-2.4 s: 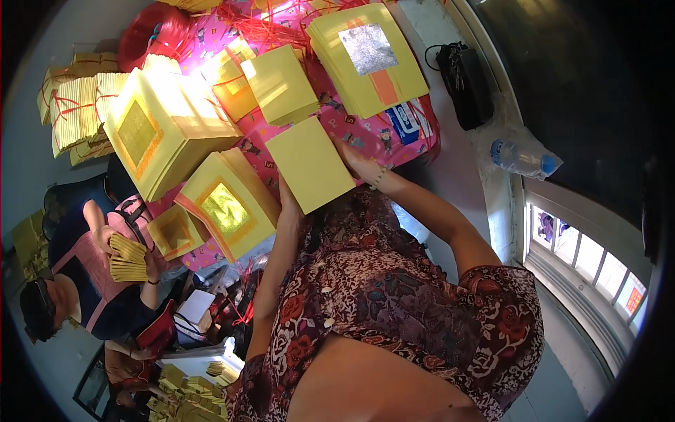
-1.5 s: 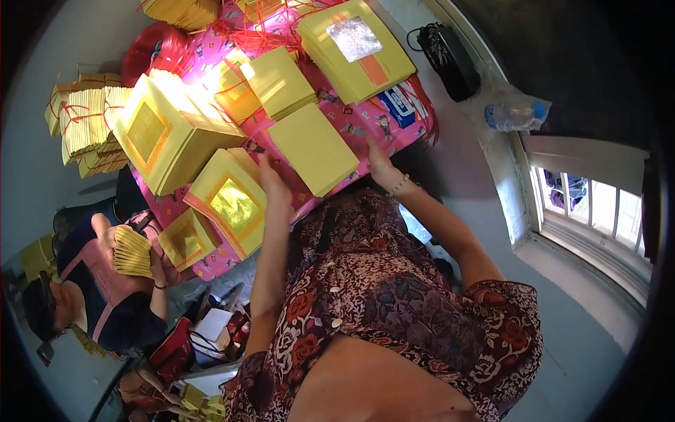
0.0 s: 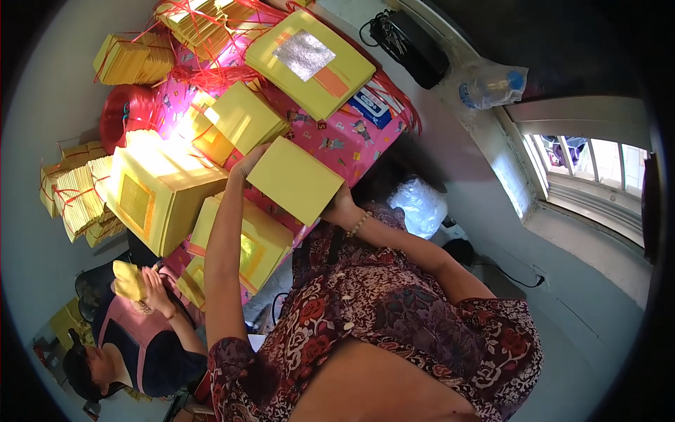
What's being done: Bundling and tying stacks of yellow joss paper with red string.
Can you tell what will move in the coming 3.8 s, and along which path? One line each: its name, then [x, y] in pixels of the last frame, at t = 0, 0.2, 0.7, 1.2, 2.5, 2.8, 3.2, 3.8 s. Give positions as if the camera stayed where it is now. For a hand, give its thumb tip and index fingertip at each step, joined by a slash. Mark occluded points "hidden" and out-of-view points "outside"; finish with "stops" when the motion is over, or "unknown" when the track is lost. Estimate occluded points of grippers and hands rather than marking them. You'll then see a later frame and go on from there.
stack of plain yellow joss paper: [295, 180] [297, 179] [298, 181] [300, 177] [280, 184] stops
length of red string: hidden hidden hidden hidden [392, 80] [414, 131] [376, 175] [286, 118]
left hand: [276, 145]/[286, 150] [281, 141]/[290, 147] [277, 147]/[286, 151] [279, 149]/[289, 149] [308, 187]/[308, 173] [352, 175]/[355, 164] [347, 136]/[363, 132] [283, 149]/[298, 143]
right hand: [334, 170]/[310, 171] [338, 172]/[311, 172] [334, 170]/[309, 171] [342, 170]/[325, 174] [389, 83]/[392, 83] [419, 153]/[418, 155] [403, 202]/[406, 202] [331, 145]/[318, 154]

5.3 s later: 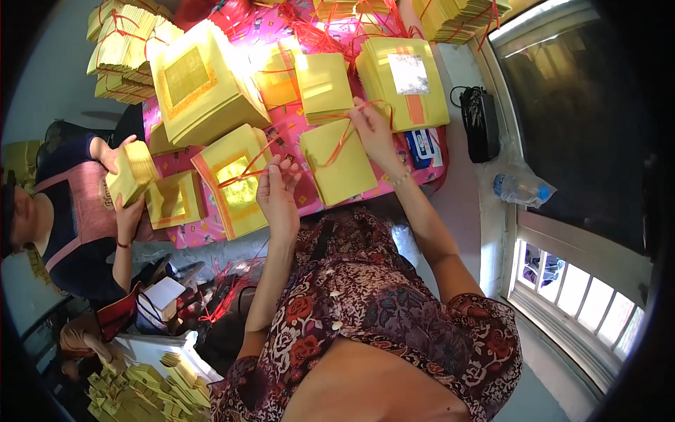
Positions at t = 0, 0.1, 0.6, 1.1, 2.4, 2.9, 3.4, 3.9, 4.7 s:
stack of plain yellow joss paper: [337, 161] [337, 161] [337, 161] [337, 161] [338, 162] [331, 157] [337, 170] [346, 174] [349, 165]
length of red string: [333, 155] [331, 154] [336, 166] [335, 174] [350, 180] [306, 161] [329, 161] [329, 147] [320, 171]
left hand: [271, 169]/[278, 159] [268, 170]/[275, 161] [288, 175]/[294, 171] [293, 183]/[299, 181] [309, 177]/[318, 170] [310, 159]/[317, 157] [320, 172]/[323, 171] [326, 159]/[325, 162] [335, 157]/[328, 157]
right hand: [353, 116]/[346, 116] [369, 109]/[361, 112] [369, 146]/[362, 150] [358, 153]/[355, 159] [355, 149]/[347, 149] [362, 122]/[355, 123] [347, 138]/[342, 143] [340, 129]/[339, 139] [283, 207]/[272, 204]

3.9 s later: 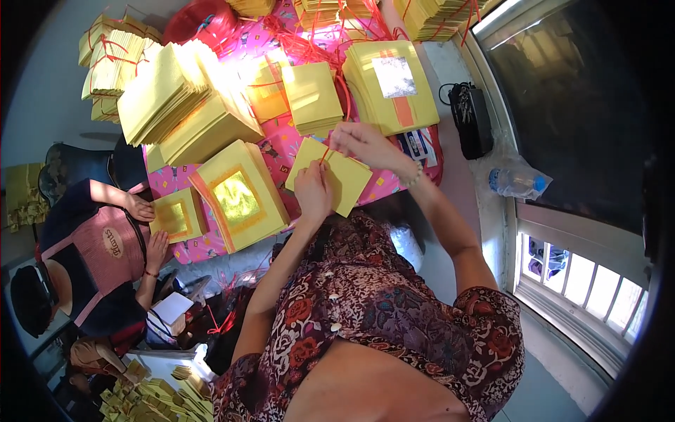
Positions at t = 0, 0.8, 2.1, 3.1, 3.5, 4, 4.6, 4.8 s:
length of red string: [325, 155] [317, 179] [307, 171] [312, 173] [315, 171] [325, 176] stops
left hand: [323, 167]/[322, 170] [332, 164]/[325, 165] [329, 165]/[324, 161] [325, 166]/[321, 161] [322, 167]/[320, 160] [323, 192]/[325, 182] [317, 182]/[318, 174] [310, 175]/[311, 170]
right hand: [334, 137]/[333, 146] [282, 215]/[272, 213] [358, 193]/[359, 190] [359, 193]/[364, 188] [323, 151]/[327, 151] [335, 150]/[338, 154] [365, 192]/[362, 195] [362, 202]/[359, 205]

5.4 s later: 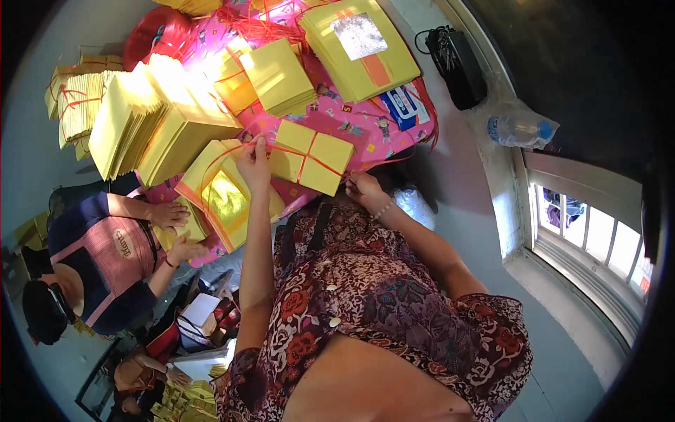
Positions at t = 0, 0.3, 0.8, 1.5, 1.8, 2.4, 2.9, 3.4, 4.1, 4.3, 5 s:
stack of plain yellow joss paper: [310, 157] [308, 159] [308, 165] [317, 145] [315, 138] [323, 147] stops
length of red string: [307, 156] [306, 159] [307, 166] [318, 142] [316, 137] [317, 148] [316, 137] [349, 137] [339, 149] [355, 153] [345, 145]
left hand: [261, 138]/[267, 136] [267, 133]/[276, 138] [280, 139]/[281, 145] [262, 141]/[271, 134] [263, 143]/[272, 137] [280, 151]/[286, 141] [336, 135]/[339, 134] [347, 142]/[345, 140] [348, 145]/[347, 143] [348, 147]/[349, 139] [344, 146]/[341, 142]
right hand: [350, 170]/[348, 174] [348, 167]/[347, 170] [347, 172]/[345, 169] [365, 124]/[360, 123] [361, 120]/[356, 120] [362, 135]/[360, 133] [360, 135]/[359, 133] [351, 143]/[348, 135] [362, 155]/[361, 151] [363, 133]/[361, 129] [352, 137]/[358, 132]

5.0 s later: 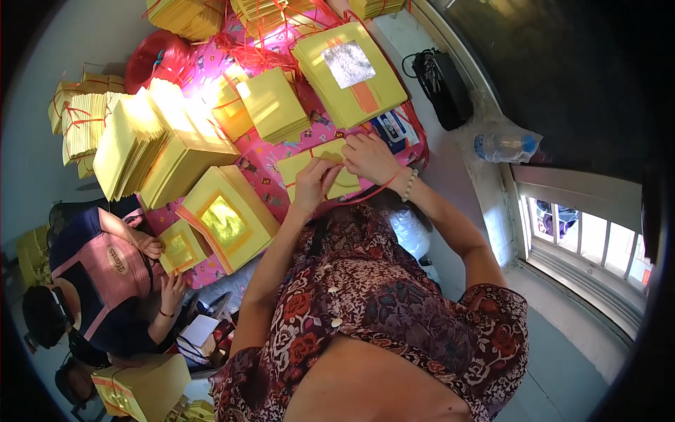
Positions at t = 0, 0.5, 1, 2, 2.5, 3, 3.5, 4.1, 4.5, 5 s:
length of red string: [340, 169] [323, 173] [339, 168] [327, 179] [340, 176] [337, 177] [334, 175] [338, 169] [335, 167] [322, 170]
left hand: [339, 169]/[335, 166] [319, 178]/[318, 175] [330, 163]/[327, 164] [340, 167]/[339, 166] [338, 171]/[341, 167] [337, 166]/[339, 159] [335, 165]/[336, 158] [333, 169]/[335, 164] [318, 178]/[322, 172] [274, 181]/[283, 170]
right hand: [346, 161]/[352, 155] [359, 165]/[366, 163] [355, 163]/[362, 165] [340, 165]/[346, 158] [349, 178]/[351, 175] [344, 167]/[346, 161] [349, 163]/[349, 156] [358, 160]/[355, 154] [364, 160]/[360, 154] [359, 167]/[351, 158]

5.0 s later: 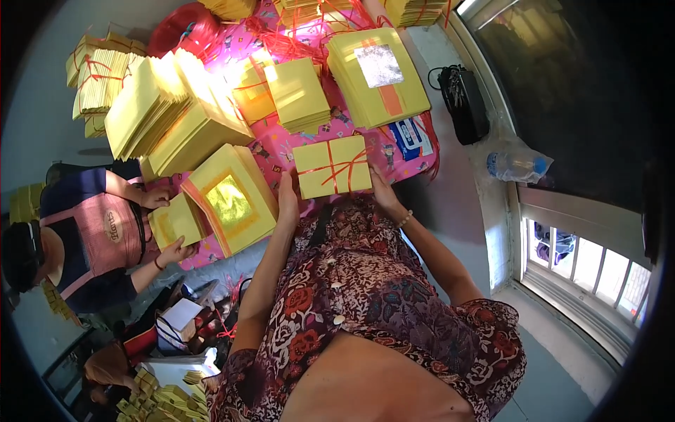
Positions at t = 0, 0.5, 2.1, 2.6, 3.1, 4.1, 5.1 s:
stack of plain yellow joss paper: [332, 167] [326, 177] [323, 177] [329, 178] [322, 172] stops
left hand: [285, 170]/[295, 161] [297, 169]/[293, 171] [278, 158]/[303, 158] [277, 164]/[296, 162] [285, 170]/[296, 163] [307, 167]/[291, 160] [302, 163]/[287, 168]
right hand: [371, 169]/[364, 160] [362, 153]/[352, 157] [359, 142]/[339, 148] [359, 146]/[354, 148] [353, 173]/[355, 158] [351, 153]/[352, 143] [348, 146]/[353, 147]

